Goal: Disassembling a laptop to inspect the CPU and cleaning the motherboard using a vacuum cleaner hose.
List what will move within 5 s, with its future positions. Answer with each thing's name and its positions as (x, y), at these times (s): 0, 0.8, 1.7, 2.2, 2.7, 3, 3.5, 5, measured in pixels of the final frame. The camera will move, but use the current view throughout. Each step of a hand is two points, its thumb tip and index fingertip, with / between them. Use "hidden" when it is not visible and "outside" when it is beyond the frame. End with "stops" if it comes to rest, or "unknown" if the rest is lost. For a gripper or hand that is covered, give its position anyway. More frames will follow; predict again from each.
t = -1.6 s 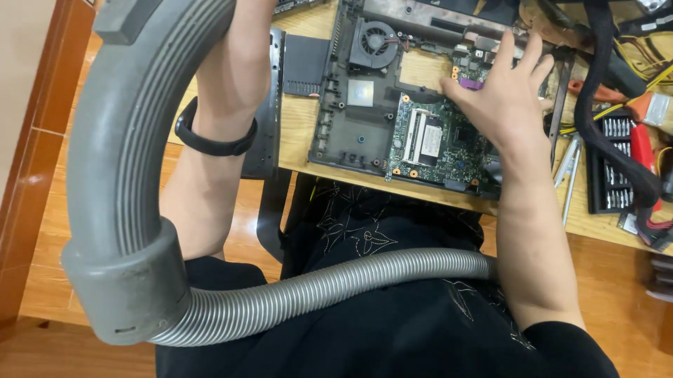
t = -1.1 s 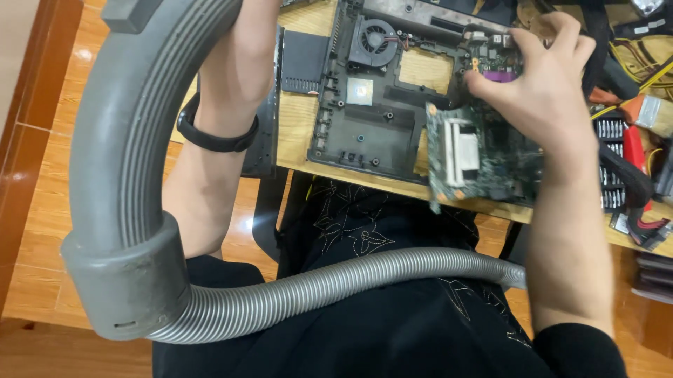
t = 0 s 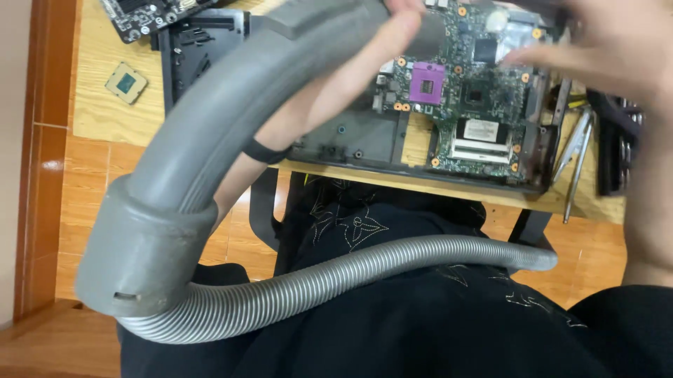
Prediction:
grey vacuum cleaner hose with handle: (184, 158) (172, 149) (183, 143) (185, 135) stops
silver precision knife: (571, 145) (614, 141) (509, 85) (502, 90) stops
left hand: (283, 40)/(289, 33) (377, 26)/(377, 28) (385, 47)/(377, 47) (382, 50)/(378, 49) (380, 49)/(378, 48) (381, 51)/(379, 48) (379, 47)/(374, 45) (379, 52)/(374, 50)
right hand: (514, 71)/(519, 16) (603, 148)/(605, 149) (459, 82)/(454, 75) (450, 88)/(446, 82) stops

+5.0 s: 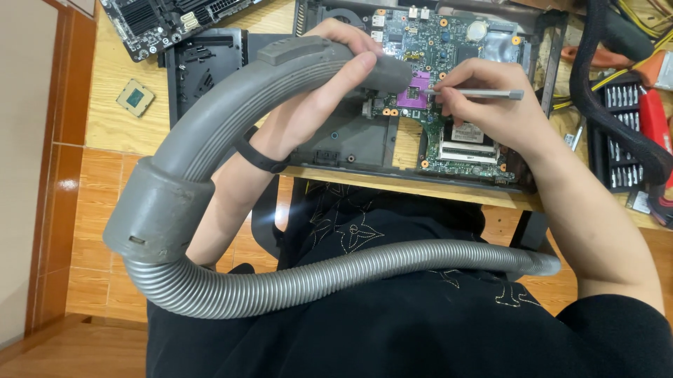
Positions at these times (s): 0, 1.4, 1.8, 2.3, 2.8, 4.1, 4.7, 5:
silver precision knife: (476, 92) (473, 99) (472, 97) (470, 94) (469, 94) (464, 97) stops

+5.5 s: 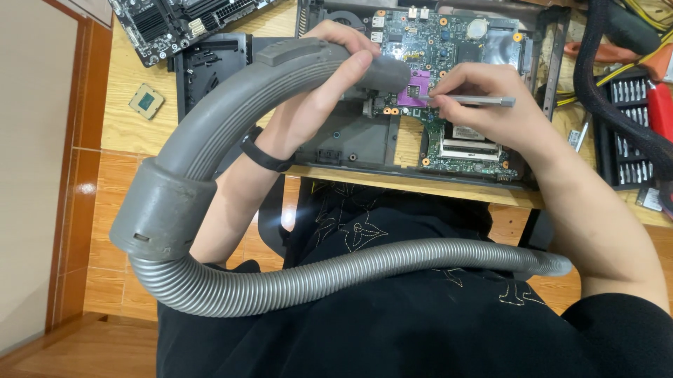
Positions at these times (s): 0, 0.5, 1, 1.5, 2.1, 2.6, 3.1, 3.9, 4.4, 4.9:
grey vacuum cleaner hose with handle: (193, 142) (192, 141) (189, 140) (182, 145) (162, 154) (166, 150) (167, 151) (155, 152) (184, 156) (217, 132)
green laptop motherboard with purple socket: (446, 71) (446, 71) (446, 71) (446, 71) (458, 83) (467, 90) (465, 84) hidden hidden (473, 56)
silver precision knife: (468, 100) (465, 97) (471, 99) (501, 111) (470, 123) (569, 47) (570, 41) hidden hidden hidden
left hand: (366, 61)/(362, 59) (364, 61)/(362, 58) (366, 59)/(363, 57) (357, 49)/(353, 49) (325, 19)/(317, 23) (334, 23)/(325, 27) (330, 25)/(322, 30) (319, 23)/(311, 21) (369, 53)/(366, 58) (424, 58)/(418, 67)
right hand: (438, 104)/(435, 97) (436, 101)/(435, 96) (439, 100)/(438, 95) (453, 100)/(445, 95) (431, 151)/(464, 86) (539, 62)/(554, 42) (536, 31)/(545, 6) unknown

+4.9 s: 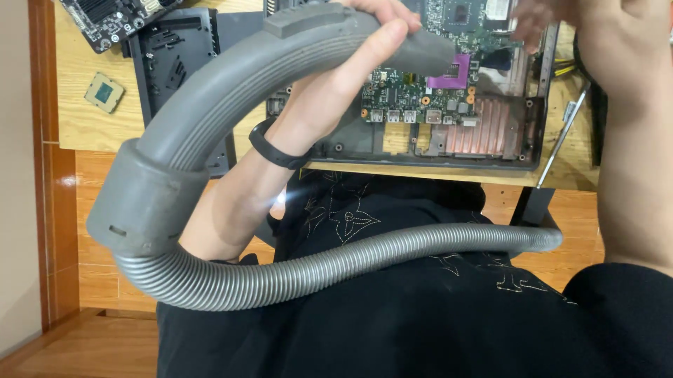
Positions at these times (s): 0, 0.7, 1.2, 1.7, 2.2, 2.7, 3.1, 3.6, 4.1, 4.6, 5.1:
grey vacuum cleaner hose with handle: (184, 128) (210, 107) (228, 103) (230, 99) (233, 96) (235, 96) (228, 96) (219, 98) (221, 97) (222, 100) (227, 99)
silver precision knife: hidden (573, 27) (565, 31) (561, 36) (560, 34) (557, 35) (557, 33) (526, 52) (512, 59) stops
left hand: (400, 37)/(395, 47) (403, 33)/(399, 33) (430, 31)/(422, 30) (435, 28)/(428, 26) (434, 26)/(429, 27) (438, 25)/(431, 25) (433, 24)/(427, 24) (424, 22)/(419, 21) (426, 22)/(423, 22) stops
right hand: outside/(550, 7) (552, 9)/(527, 43) (543, 13)/(523, 41) (534, 19)/(516, 45) (533, 19)/(516, 47) (530, 20)/(514, 49) (531, 18)/(515, 47) (493, 56)/(484, 54) (476, 66)/(473, 60) stops

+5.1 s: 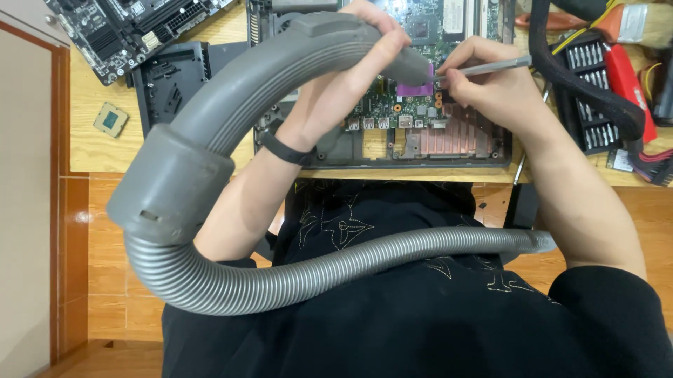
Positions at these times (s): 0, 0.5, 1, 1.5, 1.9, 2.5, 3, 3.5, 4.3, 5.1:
left hand: (396, 42)/(392, 41) (404, 40)/(398, 40) (397, 36)/(390, 36) (399, 43)/(393, 41) (398, 42)/(394, 43) (397, 40)/(393, 40) (381, 38)/(377, 37) (387, 41)/(382, 38) stops

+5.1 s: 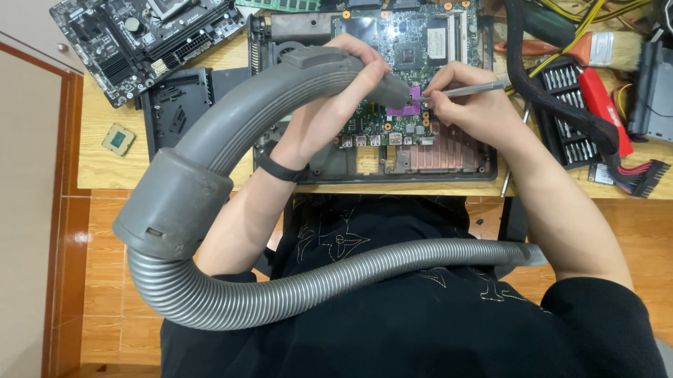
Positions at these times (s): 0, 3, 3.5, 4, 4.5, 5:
grey vacuum cleaner hose with handle: (208, 143) hidden hidden (556, 277) stops
silver precision knife: (463, 91) hidden hidden hidden (487, 124) (486, 126)
left hand: (380, 69)/(374, 68) (521, 173)/(531, 144) (509, 180)/(515, 153) (403, 149)/(404, 116) (413, 147)/(408, 110) (412, 146)/(408, 112)

